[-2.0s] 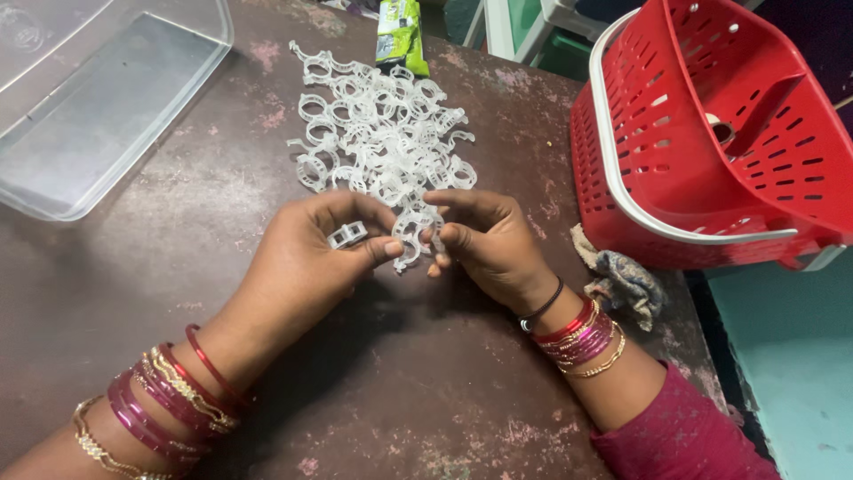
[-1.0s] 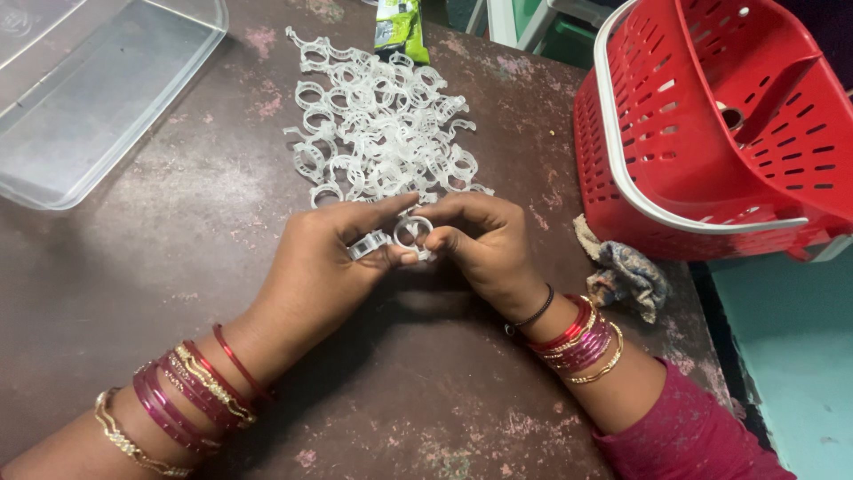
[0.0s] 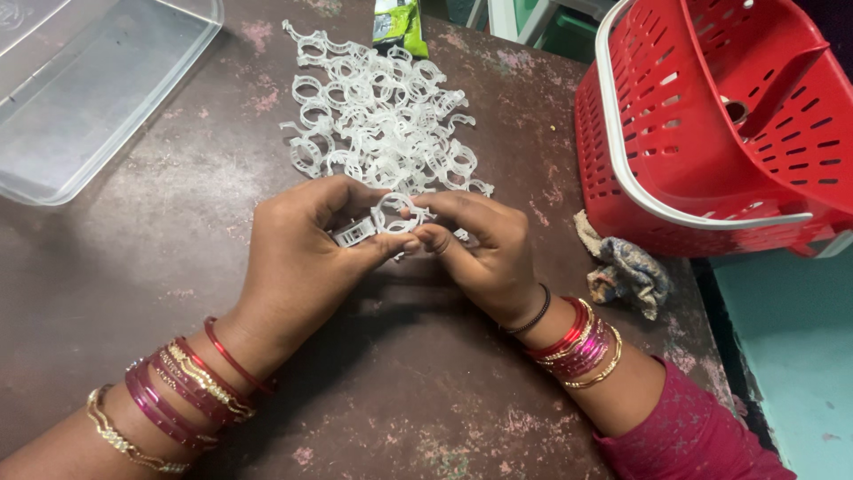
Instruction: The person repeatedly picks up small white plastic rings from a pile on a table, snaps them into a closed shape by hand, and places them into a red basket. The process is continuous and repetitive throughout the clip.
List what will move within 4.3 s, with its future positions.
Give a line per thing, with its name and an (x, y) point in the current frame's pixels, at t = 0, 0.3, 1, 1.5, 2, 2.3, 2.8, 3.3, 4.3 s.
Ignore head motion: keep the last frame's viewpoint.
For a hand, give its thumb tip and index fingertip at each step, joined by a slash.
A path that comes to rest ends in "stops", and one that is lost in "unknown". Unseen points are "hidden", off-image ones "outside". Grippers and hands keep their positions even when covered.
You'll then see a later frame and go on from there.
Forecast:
white plastic ring clip: (396, 215) (400, 218) (405, 219) (404, 207) (414, 212) (417, 207) (526, 150) (774, 56) (559, 125)
white plastic ring clip: (355, 233) (359, 236) (365, 242) (353, 235) (334, 218) (341, 212) (354, 208) (366, 204) (386, 198)
left hand: (407, 235)/(379, 204) (405, 243)/(375, 204) (414, 246)/(384, 205) (400, 235)/(405, 177) (393, 223)/(390, 202) (391, 210)/(385, 212) (358, 188)/(382, 201) (399, 213)/(395, 186) (392, 221)/(406, 161)
right hand: (419, 225)/(415, 197) (420, 227)/(418, 207) (423, 232)/(429, 225) (424, 228)/(424, 196) (436, 219)/(438, 198) (442, 216)/(443, 195) (528, 174)/(543, 173) (767, 110)/(768, 89) (592, 133)/(588, 97)

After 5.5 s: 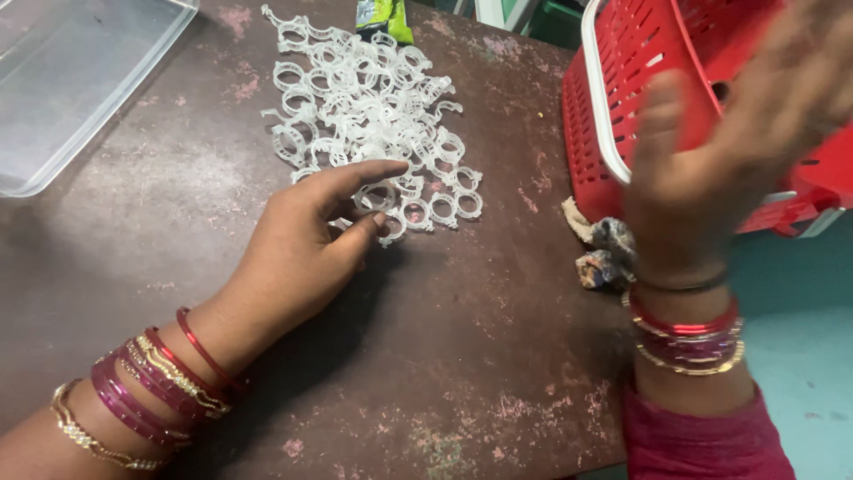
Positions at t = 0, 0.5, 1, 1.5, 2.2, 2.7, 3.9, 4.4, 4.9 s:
white plastic ring clip: (377, 197) (378, 200) (375, 200) (381, 200) (400, 219) (404, 228) (402, 227) (406, 220) (418, 227)
left hand: (380, 222)/(400, 166) (381, 223)/(401, 169) (385, 224)/(405, 164) (385, 228)/(398, 171) (400, 245)/(411, 191) (397, 252)/(402, 202) (386, 245)/(406, 203) (392, 244)/(414, 184) (396, 234)/(378, 232)
right hand: (649, 94)/(773, 12) (727, 110)/(740, 104) (707, 113)/(758, 51) (457, 199)/(467, 186) (421, 238)/(428, 224) (429, 234)/(432, 222) (429, 235)/(428, 219) (426, 238)/(433, 222) (436, 239)/(437, 226)

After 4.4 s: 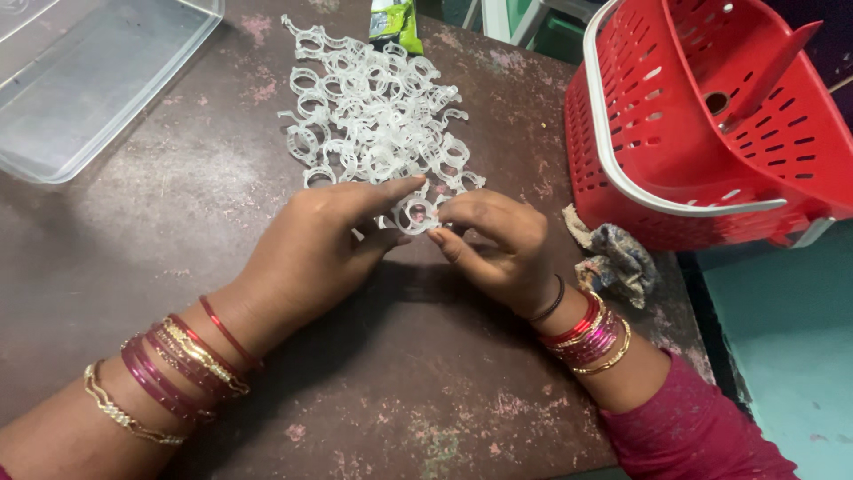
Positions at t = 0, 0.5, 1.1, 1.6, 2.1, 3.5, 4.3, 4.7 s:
white plastic ring clip: (417, 215) (428, 222) (656, 127) outside hidden hidden hidden hidden
white plastic ring clip: hidden hidden (353, 234) (357, 232) (372, 236) (429, 250) stops
left hand: (403, 237)/(426, 180) (408, 228)/(390, 225) (377, 186)/(364, 185) (348, 233)/(340, 228) (358, 240)/(356, 230) (417, 279)/(433, 213) (422, 279)/(437, 218) (411, 265)/(425, 222)
right hand: (436, 233)/(443, 218) (445, 234)/(447, 222) (633, 164)/(649, 158) outside (680, 123)/(715, 89) (446, 257)/(447, 231) (446, 257)/(460, 246) (446, 259)/(453, 241)

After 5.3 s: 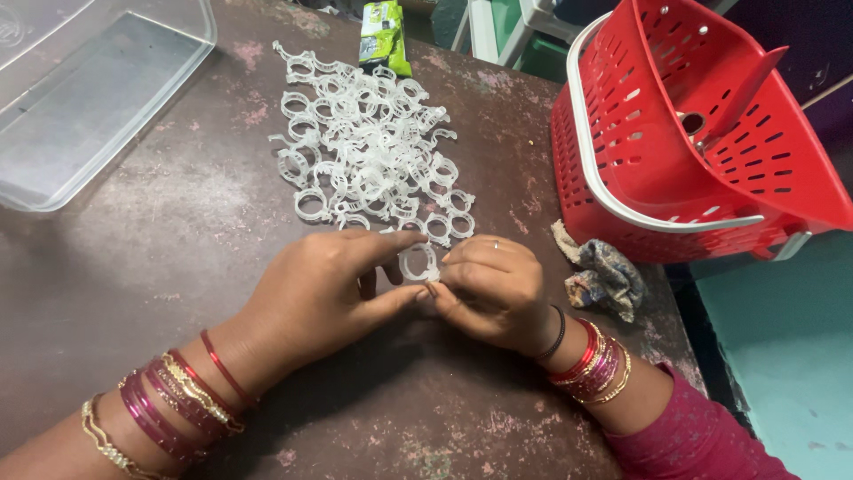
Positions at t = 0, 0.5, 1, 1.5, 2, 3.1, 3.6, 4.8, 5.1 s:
white plastic ring clip: (418, 263) (416, 268) (419, 275) (421, 286) (419, 277) (418, 249) (434, 252) (421, 283) (423, 273)
left hand: (413, 295)/(416, 241) (402, 289)/(420, 244) (409, 301)/(428, 253) (420, 323)/(432, 262) (418, 303)/(398, 261) (411, 266)/(412, 262) (404, 259)/(401, 254) (408, 301)/(391, 292) (404, 299)/(386, 286)
right hand: (430, 288)/(444, 279) (437, 286)/(442, 255) (442, 298)/(442, 256) (439, 312)/(440, 253) (436, 297)/(433, 253) (432, 276)/(431, 224) (433, 273)/(441, 262) (417, 309)/(434, 290) (423, 295)/(432, 279)

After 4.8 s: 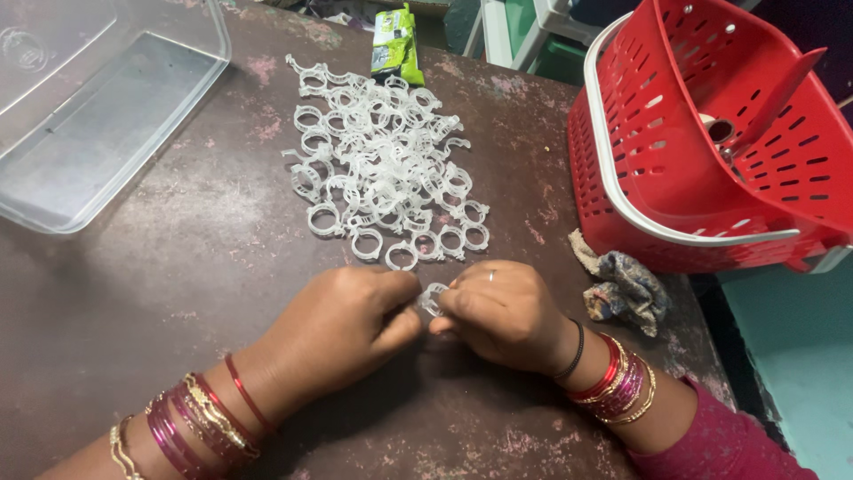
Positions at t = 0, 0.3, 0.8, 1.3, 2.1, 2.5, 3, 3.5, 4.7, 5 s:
white plastic ring clip: (433, 299) (435, 288) (437, 291) (438, 292) (508, 225) (715, 262) (509, 247) (540, 214) (452, 301) (441, 295)
white plastic ring clip: (367, 243) (367, 243) (367, 243) (367, 243) (370, 239) (388, 271) (395, 262) (398, 256) (403, 303) (402, 303)
left hand: (420, 317)/(403, 307) (416, 314)/(399, 300) (418, 318)/(400, 311) (430, 319)/(413, 316) (364, 250)/(375, 225) (379, 287)/(374, 277) (399, 249)/(390, 261) (389, 239)/(419, 236) (437, 313)/(435, 289) (435, 311)/(436, 278)
right hand: (429, 326)/(447, 306) (436, 311)/(445, 295) (441, 312)/(443, 303) (443, 323)/(440, 303) (495, 244)/(499, 230) (697, 260)/(677, 259) (521, 226)/(495, 229) (540, 224)/(529, 191) (455, 313)/(452, 292) (455, 307)/(438, 302)

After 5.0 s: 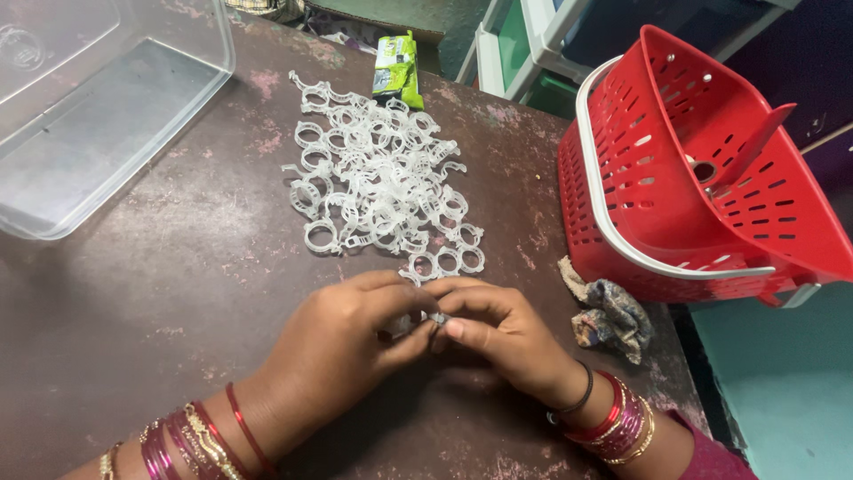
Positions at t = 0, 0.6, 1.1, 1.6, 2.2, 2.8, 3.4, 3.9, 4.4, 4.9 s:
white plastic ring clip: (436, 319) (436, 327) (434, 321) (432, 315) (442, 326) (429, 311) (421, 302) (452, 294) (450, 292) (448, 284)
white plastic ring clip: (399, 327) hidden hidden (386, 318) (385, 319) (384, 319) (384, 332) (384, 342) hidden hidden
left hand: (431, 335)/(432, 302) (429, 345)/(433, 325) (427, 344)/(432, 320) (420, 328)/(422, 302) (428, 340)/(435, 318) (415, 325)/(421, 292) (395, 279)/(396, 270) (421, 307)/(408, 317) (412, 305)/(415, 309) (416, 299)/(406, 324)
right hand: (448, 332)/(431, 325) (451, 330)/(435, 335) (446, 327)/(439, 346) (451, 324)/(426, 329) (451, 332)/(429, 325) (463, 306)/(446, 317) (455, 305)/(443, 296) (502, 275)/(472, 289) (492, 266)/(465, 274) (488, 268)/(465, 273)

